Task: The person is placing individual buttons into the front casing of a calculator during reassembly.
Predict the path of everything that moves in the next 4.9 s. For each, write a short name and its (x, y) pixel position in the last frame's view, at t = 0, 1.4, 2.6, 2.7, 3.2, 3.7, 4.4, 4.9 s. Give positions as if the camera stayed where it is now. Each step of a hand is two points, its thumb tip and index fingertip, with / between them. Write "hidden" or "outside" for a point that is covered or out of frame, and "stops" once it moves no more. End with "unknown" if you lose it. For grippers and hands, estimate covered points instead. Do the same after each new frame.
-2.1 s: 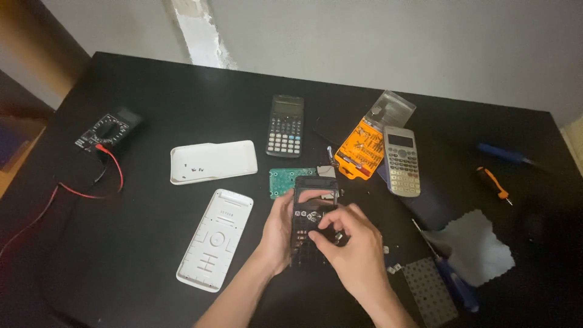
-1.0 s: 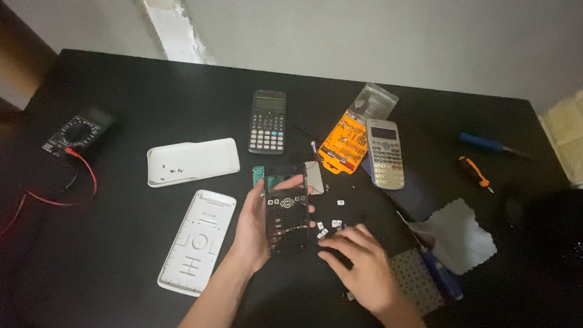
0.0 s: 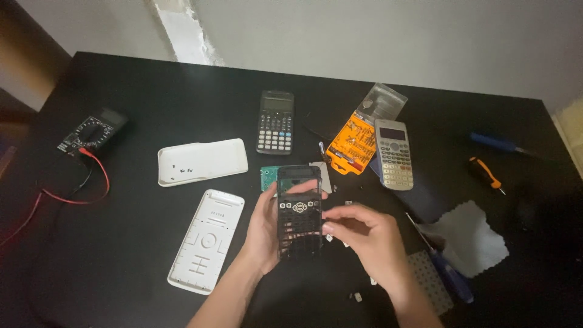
small black calculator button: (322, 220) (321, 213) (324, 215) (324, 214) (295, 229) hidden hidden hidden
small black calculator button: hidden hidden hidden hidden hidden hidden (369, 216) (310, 216)
left hand: (273, 183)/(319, 183) (280, 184)/(322, 186) (281, 186)/(323, 188) (281, 185)/(323, 187) (284, 186)/(323, 189) (284, 186)/(323, 187) (266, 176)/(312, 177) (285, 185)/(317, 187)
right hand: (325, 230)/(325, 218) (324, 218)/(324, 211) (329, 217)/(329, 217) (330, 219)/(329, 216) (301, 231)/(302, 226) (301, 226)/(309, 223) (372, 221)/(369, 216) (316, 223)/(313, 212)

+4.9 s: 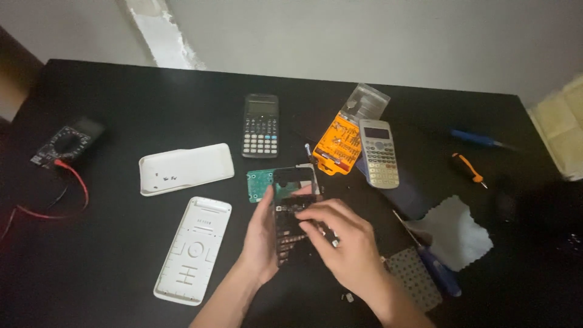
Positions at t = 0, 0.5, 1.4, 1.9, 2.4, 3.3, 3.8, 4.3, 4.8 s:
black calculator front casing: (296, 215) (298, 218) (299, 218) (297, 218) (298, 219) (306, 226) (317, 224) (326, 221) (324, 223)
small black calculator button: (297, 219) (279, 218) (284, 223) (281, 225) (282, 226) hidden hidden hidden hidden
left hand: (271, 188)/(304, 189) (274, 189)/(309, 186) (278, 191)/(316, 191) (272, 189)/(313, 190) (271, 190)/(312, 191) (283, 193)/(305, 189) (297, 204)/(307, 199) (309, 221)/(306, 213) (308, 222)/(307, 221)
right hand: (303, 225)/(299, 215) (284, 222)/(281, 212) (288, 221)/(288, 220) (287, 231)/(283, 222) (287, 232)/(283, 222) (304, 205)/(303, 195) (335, 191)/(323, 188) (345, 189)/(324, 194) (342, 192)/(323, 197)

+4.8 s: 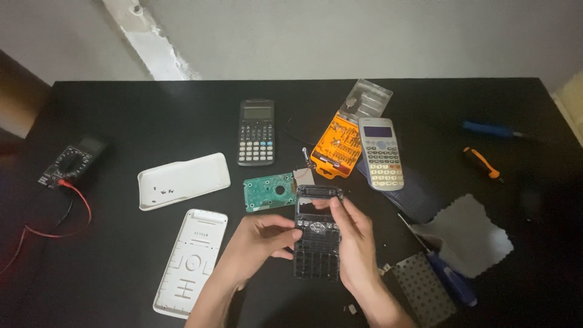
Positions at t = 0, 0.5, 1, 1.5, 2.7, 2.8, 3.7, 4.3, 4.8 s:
black calculator front casing: (318, 232) (317, 233) (412, 275) (323, 233) (311, 227) (312, 227) (312, 226) (306, 228) (307, 231)
left hand: (301, 232)/(302, 231) (299, 233)/(297, 231) (390, 270)/(391, 268) (304, 237)/(307, 235) (292, 231)/(294, 226) stops
right hand: (335, 199)/(316, 205) (333, 200)/(315, 205) (434, 277)/(436, 248) (316, 230)/(325, 207) (299, 229)/(307, 196) (300, 228)/(309, 196) (301, 230)/(309, 198) (298, 229)/(296, 220) (290, 229)/(291, 226)

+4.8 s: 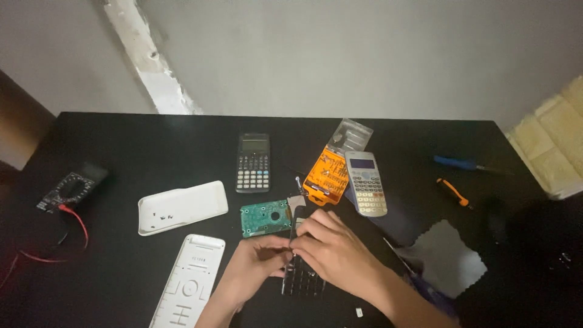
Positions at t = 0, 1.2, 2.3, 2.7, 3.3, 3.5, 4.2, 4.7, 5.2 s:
small black calculator button: hidden (323, 237) (326, 248) hidden hidden hidden hidden (331, 246) (327, 249)
right hand: (294, 250)/(294, 247) (326, 243)/(322, 237) (328, 252)/(327, 247) (325, 254)/(326, 246) (325, 255)/(327, 258) (326, 255)/(326, 258) (328, 254)/(333, 265) (331, 250)/(332, 247) (329, 253)/(330, 251)

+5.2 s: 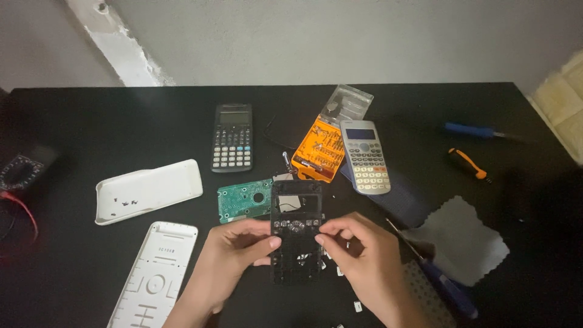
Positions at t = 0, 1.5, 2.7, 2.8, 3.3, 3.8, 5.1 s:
black calculator front casing: (297, 231) (295, 228) (295, 227) (293, 226) (280, 218) (279, 217) (290, 221)
small black calculator button: (318, 233) (316, 245) (330, 217) (349, 218) (385, 246) hidden hidden
small dark calculator button with white marking: hidden hidden hidden hidden hidden (358, 273) (318, 241)
left hand: (278, 239)/(280, 228) (278, 236)/(278, 224) (278, 235)/(276, 223) (276, 235)/(273, 221) (258, 225)/(257, 208) (258, 224)/(255, 206) (266, 229)/(267, 210)
right hand: (320, 239)/(321, 236) (316, 249)/(318, 247) (333, 221)/(335, 215) (349, 227)/(350, 221) (390, 253)/(388, 250) (369, 281)/(366, 274) (323, 246)/(318, 234)

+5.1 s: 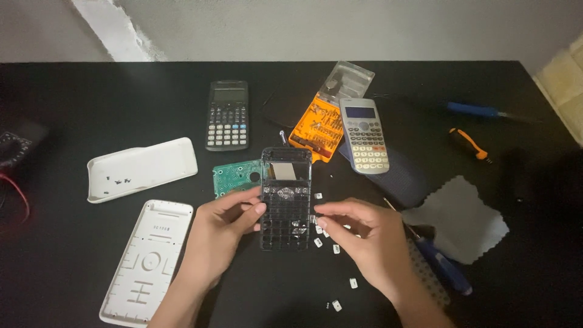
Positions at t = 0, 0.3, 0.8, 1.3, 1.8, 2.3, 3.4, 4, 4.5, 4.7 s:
small dark calculator button with white marking: (313, 218) (313, 218) (315, 219) (271, 204) (266, 203) (271, 199) (270, 201) (267, 206) hidden hidden
right hand: (318, 223)/(314, 211) (316, 225)/(315, 215) (316, 226)/(317, 217) (275, 206)/(274, 198) (271, 204)/(268, 194) (272, 201)/(279, 195) (276, 202)/(274, 195) (270, 207)/(271, 205) (321, 197)/(319, 191) (341, 182)/(326, 178)

